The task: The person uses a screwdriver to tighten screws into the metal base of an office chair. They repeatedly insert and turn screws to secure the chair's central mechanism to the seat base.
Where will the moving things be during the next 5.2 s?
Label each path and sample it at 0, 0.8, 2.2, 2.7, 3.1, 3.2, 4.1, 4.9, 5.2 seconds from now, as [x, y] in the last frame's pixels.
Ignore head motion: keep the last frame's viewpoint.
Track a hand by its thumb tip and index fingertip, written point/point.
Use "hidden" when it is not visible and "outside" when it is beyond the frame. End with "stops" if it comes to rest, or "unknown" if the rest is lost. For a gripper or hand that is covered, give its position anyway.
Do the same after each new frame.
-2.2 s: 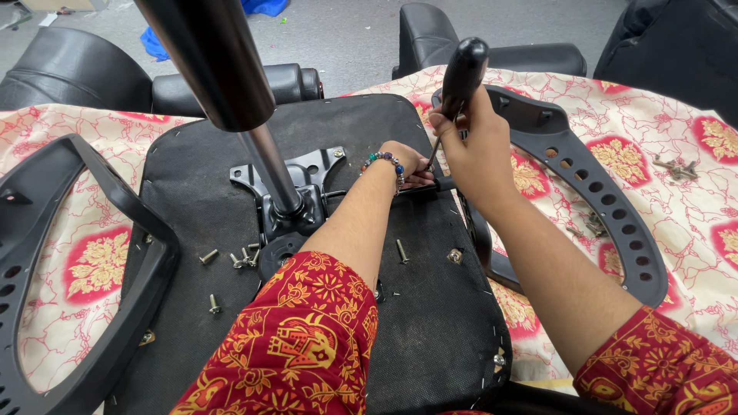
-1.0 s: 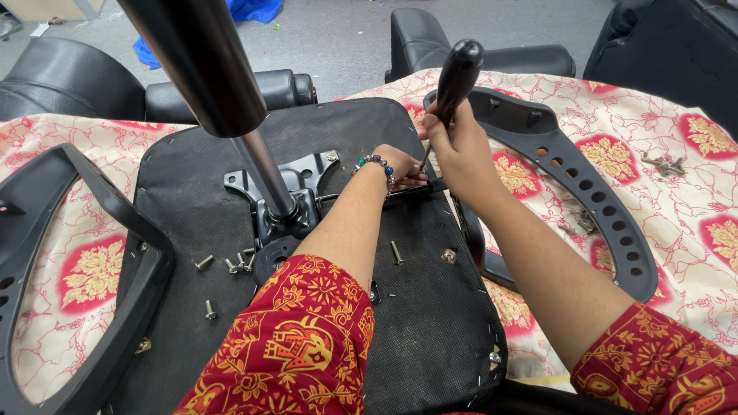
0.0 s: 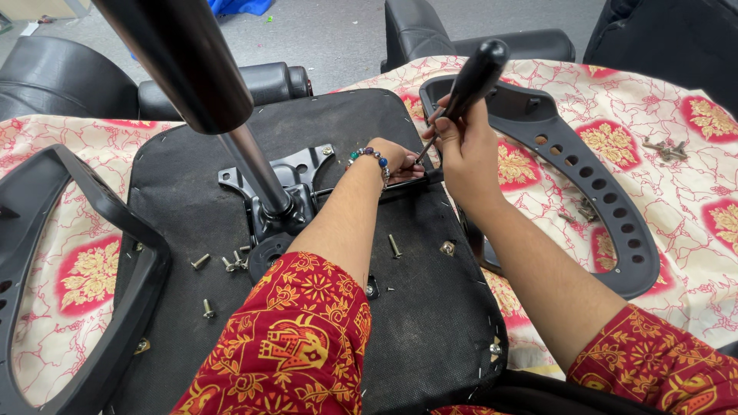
black-handled screwdriver: [457, 106] [457, 99] [444, 111] [473, 182] [449, 199] [448, 199] [435, 204] [443, 202] [444, 202]
right hand: [440, 116]/[443, 101] [444, 112]/[439, 99] [409, 124]/[436, 114] [442, 171]/[459, 156] [428, 203]/[442, 174] [428, 205]/[440, 175] [418, 196]/[426, 173] [425, 192]/[436, 170] [423, 191]/[436, 170]

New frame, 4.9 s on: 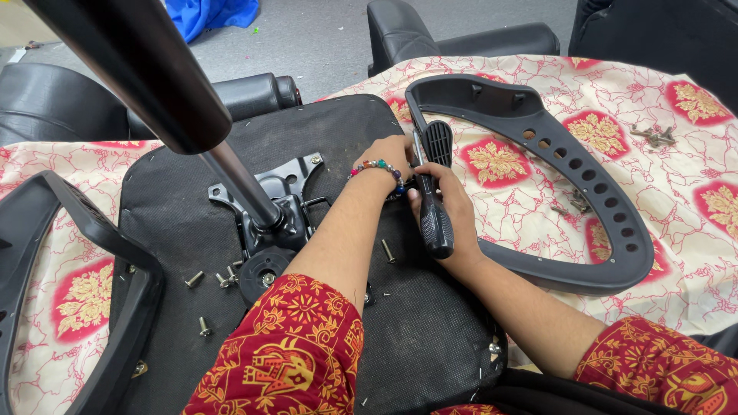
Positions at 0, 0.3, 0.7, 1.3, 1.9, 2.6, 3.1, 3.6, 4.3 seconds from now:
left hand: [407, 167]/[410, 158] [402, 165]/[408, 150] [404, 162]/[402, 150] [413, 157]/[398, 154] [409, 170]/[400, 150] [410, 154]/[399, 151] [413, 168]/[413, 161] [407, 159]/[397, 149] [402, 153]/[399, 156]

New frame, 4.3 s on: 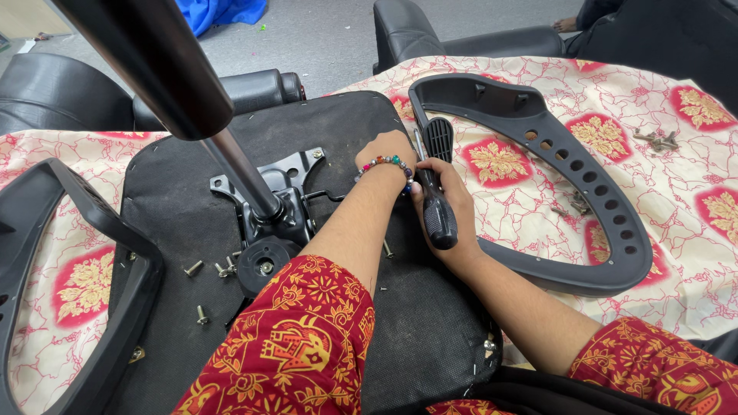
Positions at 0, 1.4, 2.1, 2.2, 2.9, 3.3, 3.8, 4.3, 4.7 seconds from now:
left hand: [403, 150]/[400, 153] [417, 157]/[405, 154] [406, 162]/[400, 149] [407, 162]/[399, 149] [405, 158]/[398, 156] [408, 161]/[398, 157] [406, 154]/[399, 154] [403, 150]/[396, 152] [414, 150]/[401, 163]

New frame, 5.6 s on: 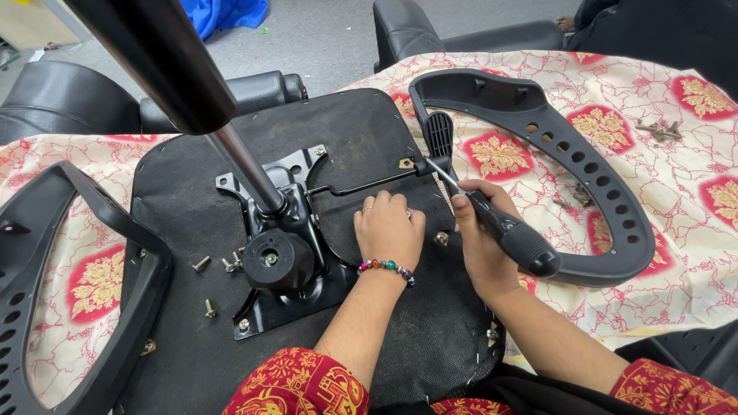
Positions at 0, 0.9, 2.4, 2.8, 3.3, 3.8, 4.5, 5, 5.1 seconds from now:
black-handled screwdriver: [490, 216] [506, 219] [536, 208] [508, 205] [542, 213] [504, 196] [446, 179] [468, 173] [465, 176]
left hand: [411, 209]/[403, 212] [383, 224]/[377, 204] [426, 227]/[451, 206] [434, 230]/[449, 209] [444, 240]/[446, 234] [442, 238]/[444, 228] [447, 237]/[435, 224] [444, 233]/[438, 225] [444, 232]/[441, 219]
right hand: [454, 200]/[460, 189] [477, 201]/[464, 224] [482, 213]/[507, 200] [458, 226]/[479, 199] [485, 223]/[508, 209] [465, 207]/[480, 184] [441, 211]/[441, 180] [462, 202]/[443, 191] [463, 201]/[439, 194]

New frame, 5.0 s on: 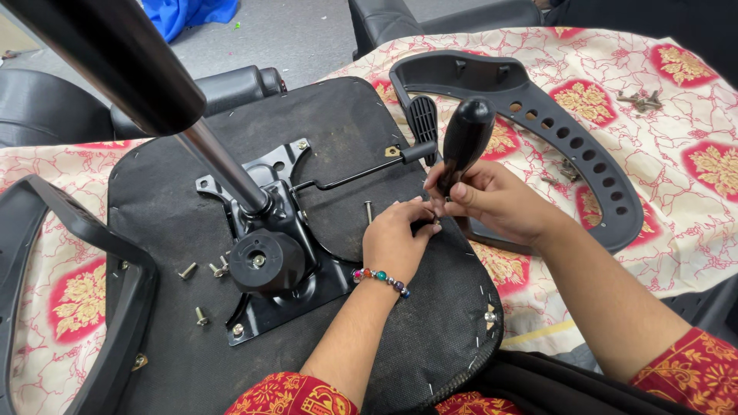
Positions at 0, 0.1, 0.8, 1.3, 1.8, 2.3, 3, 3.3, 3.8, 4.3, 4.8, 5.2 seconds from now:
black-handled screwdriver: [457, 161] [455, 165] [437, 167] [452, 159] [421, 168] [454, 145] [436, 152] [440, 147] [451, 140] [520, 129] [499, 176] [477, 200]
right hand: [453, 192]/[433, 182] [455, 191]/[429, 185] [478, 167]/[428, 190] [450, 152]/[437, 192] [449, 155]/[399, 180] [484, 138]/[434, 153] [455, 149]/[418, 167] [433, 165]/[420, 162] [443, 159]/[432, 150] [493, 136]/[491, 142] [469, 186]/[471, 191] [455, 205]/[461, 211]

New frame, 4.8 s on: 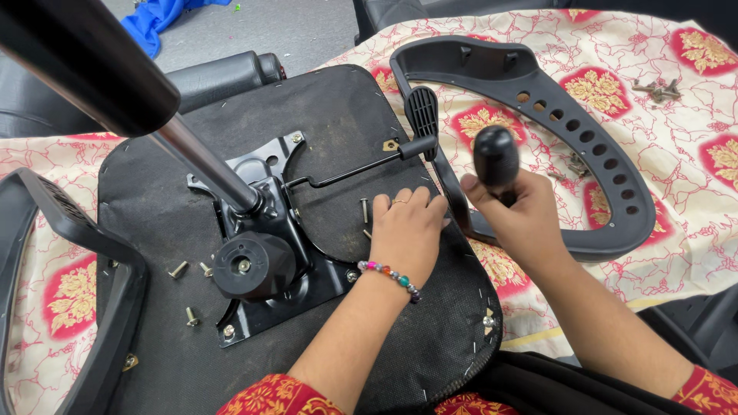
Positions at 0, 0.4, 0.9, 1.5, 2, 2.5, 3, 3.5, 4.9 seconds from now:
black-handled screwdriver: [500, 179] [477, 201] [462, 206] [459, 211] [468, 206] [483, 210] [464, 218] [478, 163] [468, 156]
left hand: [443, 221]/[439, 214] [437, 223]/[428, 212] [438, 226]/[432, 207] [431, 226]/[432, 212] [438, 228]/[424, 206] [442, 237]/[422, 213] [440, 225]/[421, 199] [438, 231]/[430, 225] [441, 230]/[424, 223]
right hand: [468, 188]/[471, 194] [454, 206]/[460, 212] [446, 219]/[446, 209] [447, 228]/[442, 220] [452, 232]/[438, 214] [462, 227]/[438, 215] [448, 237]/[429, 231] [463, 189]/[458, 167] [447, 175]/[441, 155]

